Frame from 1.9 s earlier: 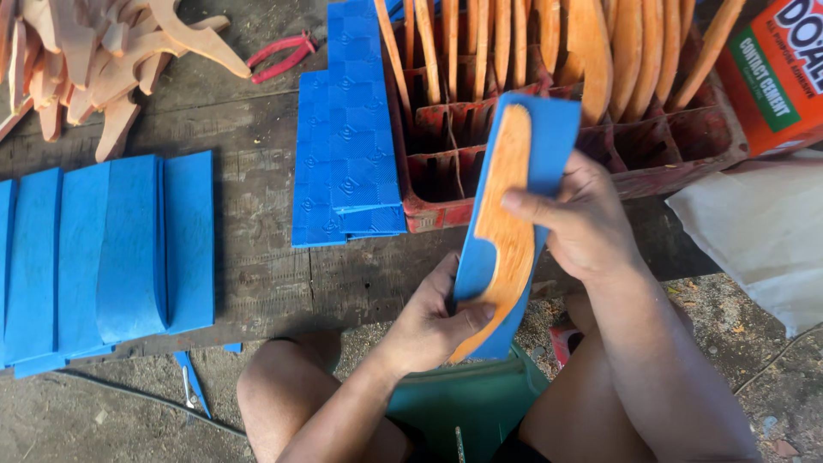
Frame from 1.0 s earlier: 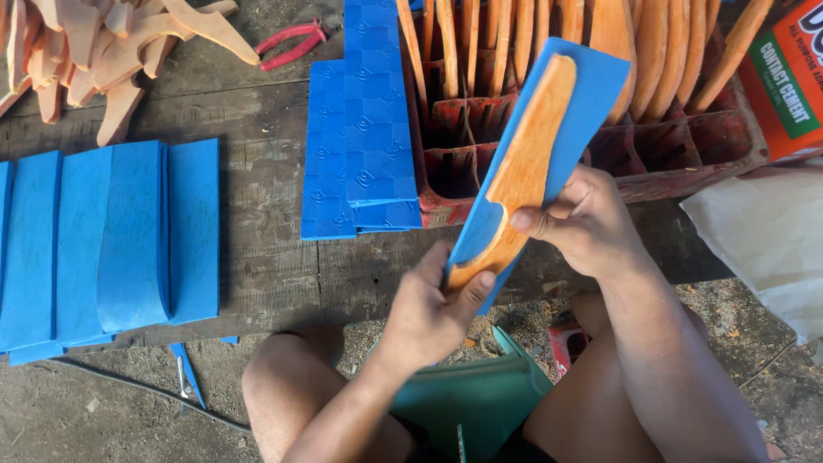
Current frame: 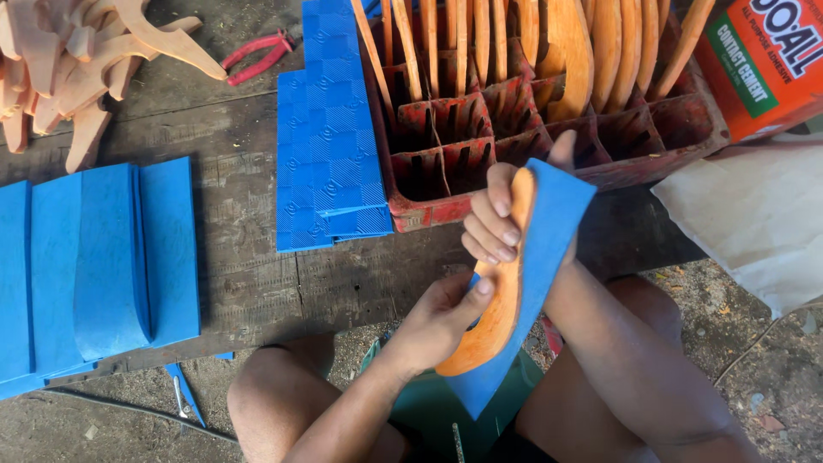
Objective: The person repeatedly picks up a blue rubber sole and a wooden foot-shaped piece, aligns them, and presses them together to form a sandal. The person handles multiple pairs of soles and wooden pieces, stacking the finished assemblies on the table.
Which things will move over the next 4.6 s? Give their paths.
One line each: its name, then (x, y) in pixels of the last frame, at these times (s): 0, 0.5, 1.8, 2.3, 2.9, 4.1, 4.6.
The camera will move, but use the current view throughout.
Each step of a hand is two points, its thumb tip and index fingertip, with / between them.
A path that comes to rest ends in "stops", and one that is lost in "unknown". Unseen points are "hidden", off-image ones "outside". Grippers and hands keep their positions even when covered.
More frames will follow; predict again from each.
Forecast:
blue rubber sole sheet: (538, 270) (500, 276) (472, 256) (504, 201) (506, 218) (414, 228) (405, 230)
curved wooden sandal piece: (502, 283) (460, 285) (443, 276) (500, 205) (511, 221) (408, 228) (398, 236)
curved wooden sandal piece: (575, 58) (575, 58) (575, 58) (575, 58) (575, 58) (523, 135) (553, 115)
left hand: (491, 286)/(507, 285) (455, 309)/(462, 304) (453, 285)/(458, 268) (452, 307)/(458, 270) (462, 336)/(468, 296) (341, 267)/(427, 234) (400, 276)/(410, 236)
right hand: (576, 129)/(511, 210) (540, 154)/(426, 196) (454, 242)/(442, 206) (515, 177)/(516, 149) (524, 192)/(521, 156) (523, 167)/(536, 129) (553, 133)/(580, 96)

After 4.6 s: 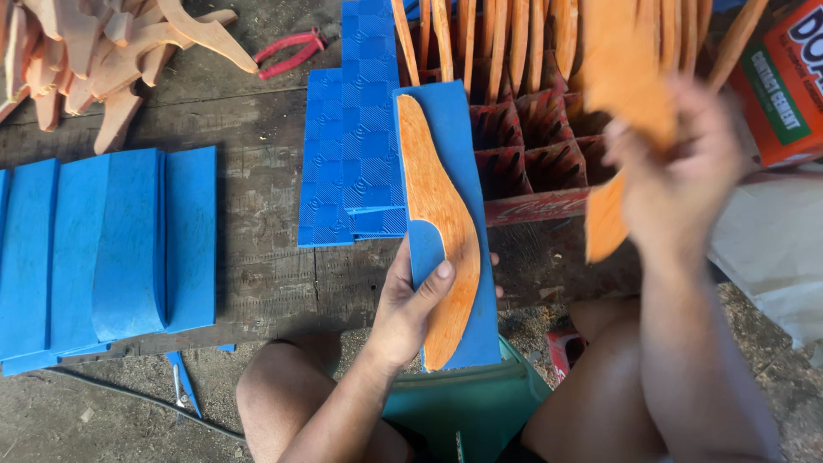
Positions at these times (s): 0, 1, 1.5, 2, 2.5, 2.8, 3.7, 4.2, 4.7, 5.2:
blue rubber sole sheet: (455, 219) (207, 190) (7, 272) (66, 262) (98, 259) (70, 256) (180, 212) (433, 207) (424, 232) (426, 233)
curved wooden sandal piece: (446, 225) (202, 207) (4, 289) (54, 260) (83, 260) (57, 269) (176, 231) (434, 226) (433, 213) (436, 214)
curved wooden sandal piece: (630, 103) (626, 43) (620, 73) stops
blue textured rubber sole sheet: (190, 238) (190, 238) (190, 238) (177, 209) (182, 110) (246, 114) (571, 138) (475, 217) (450, 233) (443, 234)
thin light blue rubber strip: hidden hidden hidden (162, 213) (138, 249) (230, 239) stops
left hand: (450, 266)/(456, 227) (123, 288)/(219, 200) outside/(33, 271) (20, 302)/(63, 258) (87, 268)/(73, 256) (77, 282)/(69, 261) (188, 262)/(198, 212) (390, 256)/(437, 204) (416, 276)/(427, 199) (426, 277)/(433, 197)
right hand: (622, 124)/(658, 85) (614, 80)/(642, 74) (243, 257)/(257, 248) (218, 208)/(213, 186) outside/(277, 27) (299, 122)/(290, 110) (577, 174)/(609, 97) (472, 246)/(499, 177) (446, 260)/(472, 190) (441, 264)/(464, 194)

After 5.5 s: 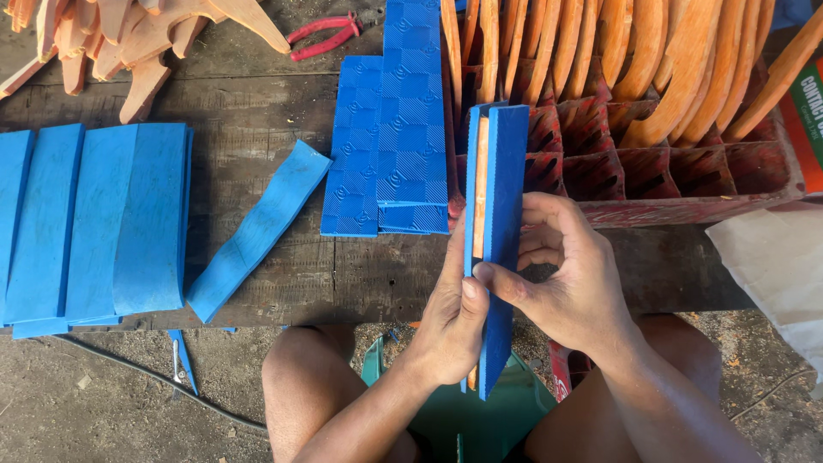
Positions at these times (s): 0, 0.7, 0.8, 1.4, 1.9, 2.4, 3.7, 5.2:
blue rubber sole sheet: (468, 244) (468, 242) (468, 243) (463, 247) (513, 271) (555, 292) (493, 296) (632, 225)
curved wooden sandal piece: (480, 225) (479, 230) (477, 230) (472, 232) (506, 276) (535, 313) (504, 304) (657, 221)
blue textured rubber sole sheet: (503, 248) (499, 242) (498, 243) (496, 249) (533, 283) (541, 286) (519, 300) (664, 247)
left hand: (472, 287)/(472, 203) (448, 297)/(467, 200) (447, 296)/(468, 200) (473, 303)/(467, 203) (497, 351)/(519, 255) (492, 284)/(518, 311) (458, 267)/(493, 252) (502, 314)/(489, 271)
right hand: (478, 272)/(507, 203) (476, 268)/(504, 204) (475, 269)/(504, 205) (471, 271)/(501, 209) (522, 237)/(530, 194) (640, 170)/(539, 186) (585, 232)/(501, 191) (768, 219)/(749, 174)

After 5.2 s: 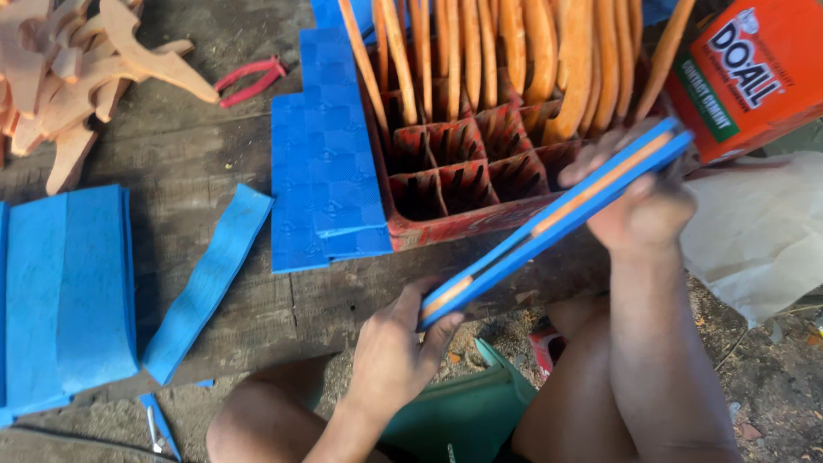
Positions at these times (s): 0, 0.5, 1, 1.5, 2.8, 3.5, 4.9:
blue rubber sole sheet: (547, 215) (546, 188) (465, 261) (517, 228) (419, 187) (415, 192) (404, 193)
curved wooden sandal piece: (566, 208) (563, 184) (472, 242) (527, 198) (421, 164) (412, 161) (400, 161)
blue textured rubber sole sheet: (563, 231) (563, 203) (504, 257) (545, 231) (437, 186) (432, 191) (424, 191)
left hand: (456, 315)/(437, 277) (455, 311)/(435, 268) (439, 289)/(465, 291) (480, 334)/(516, 309) (471, 328)/(433, 252) (463, 331)/(428, 250) (454, 331)/(425, 256)
right hand: (647, 192)/(628, 157) (606, 184)/(566, 159) (541, 161)/(506, 150) (591, 128)/(545, 141) (471, 301)/(450, 217) (465, 297)/(445, 216) (457, 301)/(443, 219)

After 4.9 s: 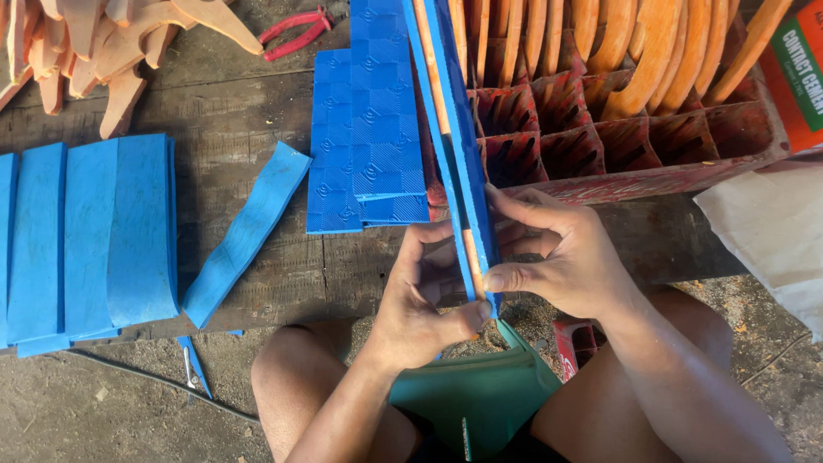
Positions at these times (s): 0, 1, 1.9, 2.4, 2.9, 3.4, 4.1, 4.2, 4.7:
blue rubber sole sheet: (445, 161) (467, 141) (530, 105) (519, 114) (542, 153) (562, 189) hidden hidden hidden
curved wooden sandal piece: (444, 126) (477, 108) (542, 91) (537, 95) (543, 163) (548, 222) hidden hidden hidden
blue textured rubber sole sheet: (467, 161) (506, 132) (576, 110) (577, 104) (527, 139) (533, 187) (319, 123) (299, 119) (320, 128)
left hand: (484, 310)/(461, 230) (494, 300)/(482, 214) (477, 254)/(476, 241) (479, 253)/(471, 243) (480, 271)/(499, 304) (480, 265)/(529, 293) (290, 212)/(316, 228) (274, 194)/(281, 217) (315, 177)/(297, 169)
right hand: (491, 280)/(484, 193) (473, 256)/(531, 166) (491, 227)/(496, 190) (494, 233)/(497, 195) (589, 189)/(490, 179) (585, 181)/(508, 209) (576, 155)/(554, 137) (596, 134)/(571, 132) (590, 136)/(577, 128)

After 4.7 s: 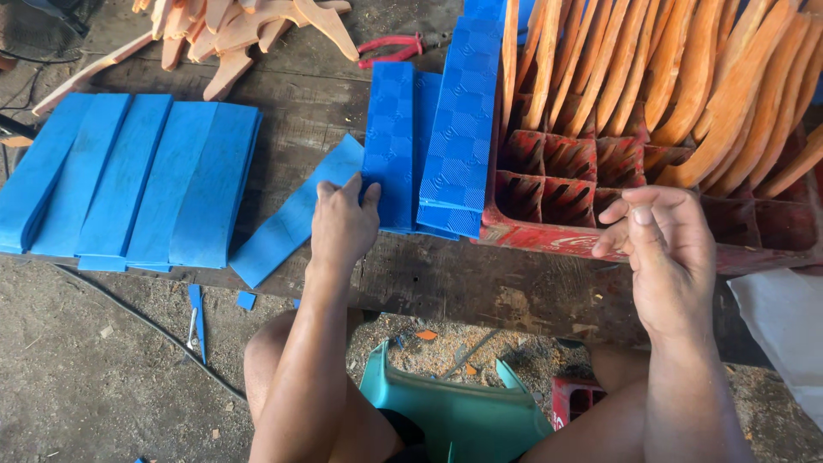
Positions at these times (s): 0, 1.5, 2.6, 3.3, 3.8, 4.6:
curved wooden sandal piece: (733, 109) (675, 161) (548, 210) (562, 231) (554, 233) (545, 235)
blue textured rubber sole sheet: (390, 144) (409, 146) stops
thin light blue rubber strip: (293, 216) (513, 208) (451, 170) (531, 220) (538, 233) (536, 236)
left hand: (374, 186)/(359, 175) (449, 227)/(507, 232) (436, 233)/(466, 199) (455, 240)/(491, 199) (471, 256)/(497, 212) (467, 259)/(498, 210)
right hand: (642, 212)/(632, 201) (669, 219)/(693, 184) (545, 245)/(552, 199) (542, 247)/(564, 207) (532, 247)/(561, 204) (524, 249)/(550, 206)

